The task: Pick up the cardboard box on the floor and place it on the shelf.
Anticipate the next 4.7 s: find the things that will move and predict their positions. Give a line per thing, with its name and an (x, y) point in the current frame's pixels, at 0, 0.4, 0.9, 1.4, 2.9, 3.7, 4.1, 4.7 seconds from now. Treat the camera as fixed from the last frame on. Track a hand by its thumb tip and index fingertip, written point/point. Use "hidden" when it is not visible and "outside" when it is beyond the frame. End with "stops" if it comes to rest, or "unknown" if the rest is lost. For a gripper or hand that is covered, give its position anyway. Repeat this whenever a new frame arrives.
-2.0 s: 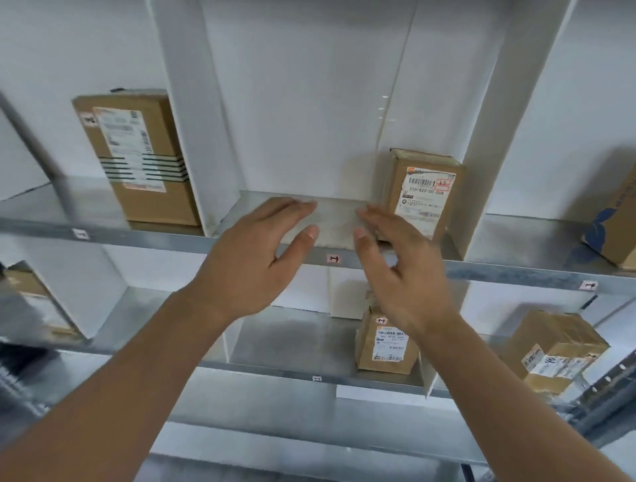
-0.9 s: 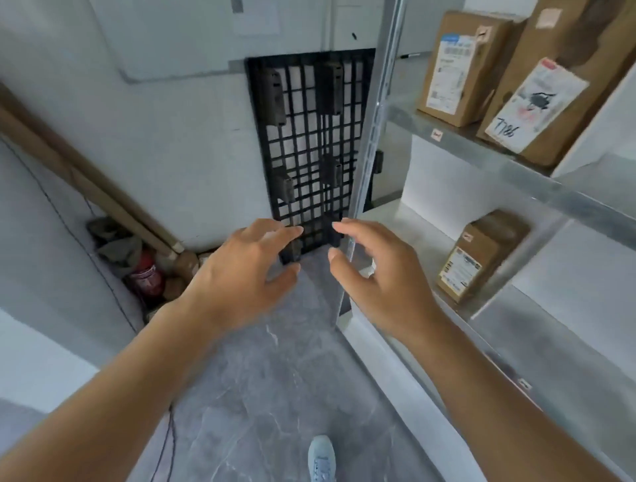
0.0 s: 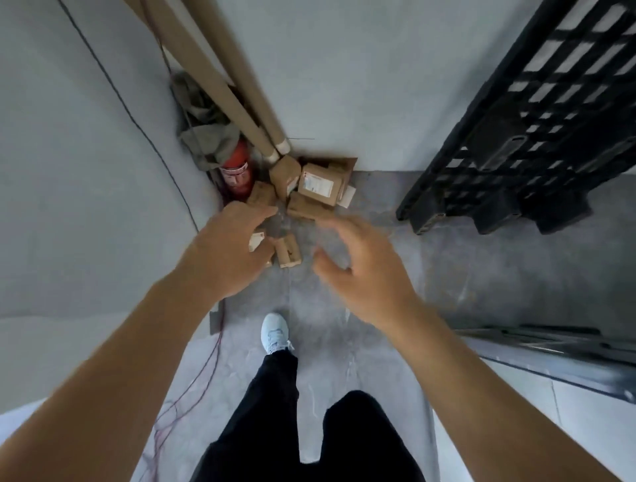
small cardboard box with torn label and purple tape: (287, 250) (287, 250) (286, 244) (289, 244) (326, 186) hidden hidden hidden
left hand: (270, 241)/(273, 212) (275, 223)/(275, 208) (280, 251)/(279, 243) (281, 234)/(279, 237) (318, 212)/(309, 190) unknown
right hand: (315, 249)/(316, 221) (291, 215)/(295, 208) (290, 248)/(292, 240) (297, 251)/(294, 244) (348, 189)/(355, 169) unknown

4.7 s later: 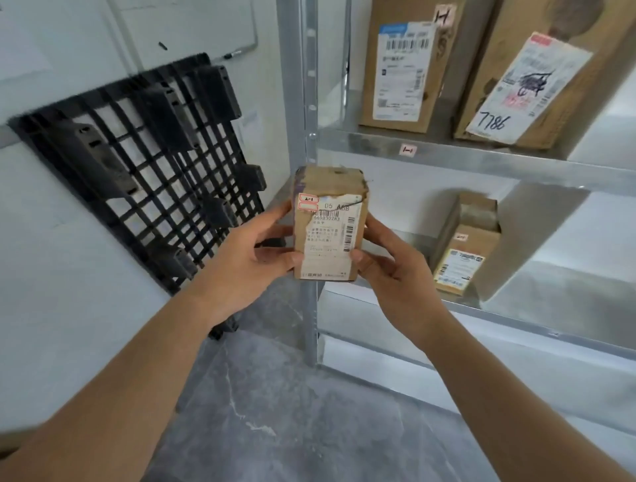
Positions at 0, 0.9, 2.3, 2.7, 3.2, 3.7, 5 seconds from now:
small cardboard box with torn label and purple tape: (330, 224) (366, 238) (377, 240) (380, 235) stops
left hand: (297, 259)/(299, 199) (347, 268)/(352, 241) (359, 257)/(367, 242) (352, 262)/(352, 238) (345, 293)/(335, 281) (202, 400)/(195, 390) outside
right hand: (360, 252)/(363, 210) (380, 278)/(391, 255) (390, 263)/(392, 247) (391, 264)/(408, 250) (361, 290)/(360, 279) (213, 386)/(211, 371) outside

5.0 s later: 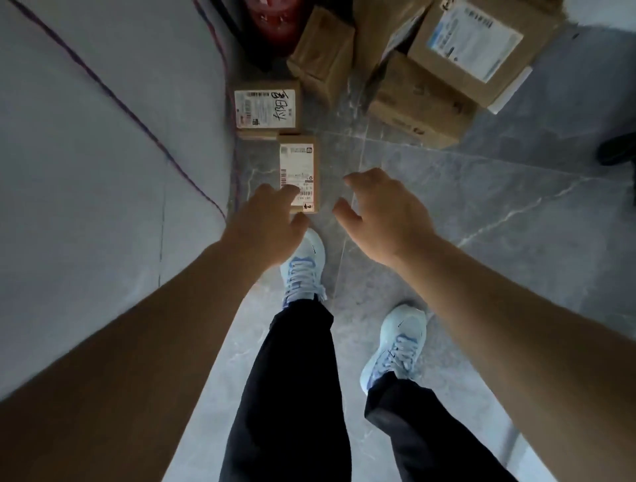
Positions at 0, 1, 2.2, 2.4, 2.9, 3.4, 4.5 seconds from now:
narrow cardboard box with orange-edged label marked 1-4: (298, 174) (311, 172) hidden hidden hidden hidden hidden
left hand: (306, 212)/(296, 187) (309, 183)/(287, 142) unknown
right hand: (335, 197)/(346, 178) (314, 229)/(339, 175) unknown

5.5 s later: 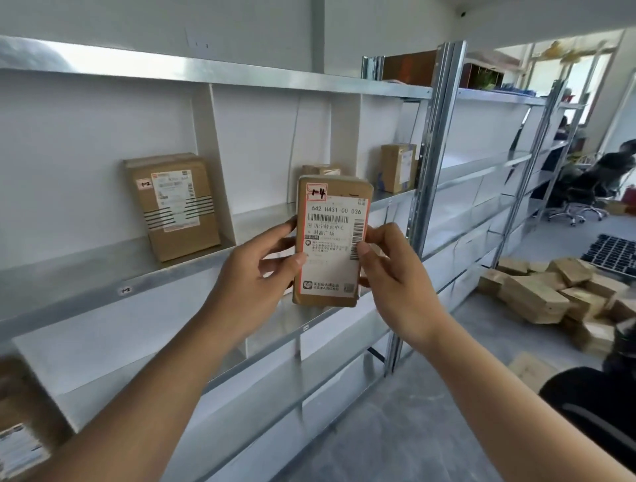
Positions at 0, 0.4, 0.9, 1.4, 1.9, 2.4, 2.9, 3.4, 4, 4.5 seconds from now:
narrow cardboard box with orange-edged label marked 1-4: (332, 241) (383, 201) (404, 175) (407, 173) (397, 177) (386, 177) (375, 174) stops
left hand: (302, 253)/(305, 215) (363, 210)/(362, 186) (390, 189)/(387, 166) (402, 187)/(392, 168) (394, 190)/(385, 173) (383, 190)/(374, 173) (372, 187)/(367, 175) (369, 187)/(363, 174) (392, 181)/(382, 173) (385, 186)/(366, 179)
right hand: (366, 243)/(364, 250) (403, 204)/(402, 208) (418, 178)/(415, 179) (414, 182)/(412, 176) (403, 187)/(400, 174) (392, 188)/(386, 176) (380, 186)/(376, 176) (377, 186)/(374, 174) (400, 176)/(391, 171) (389, 180)/(368, 172)

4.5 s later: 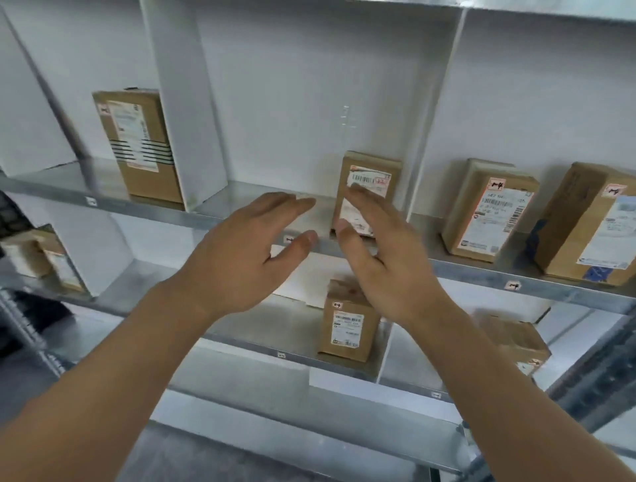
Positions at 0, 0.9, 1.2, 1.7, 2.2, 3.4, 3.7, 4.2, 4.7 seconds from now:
left hand: (313, 227)/(317, 198) outside outside outside outside outside outside outside outside
right hand: (341, 220)/(340, 186) outside outside outside outside outside outside outside outside

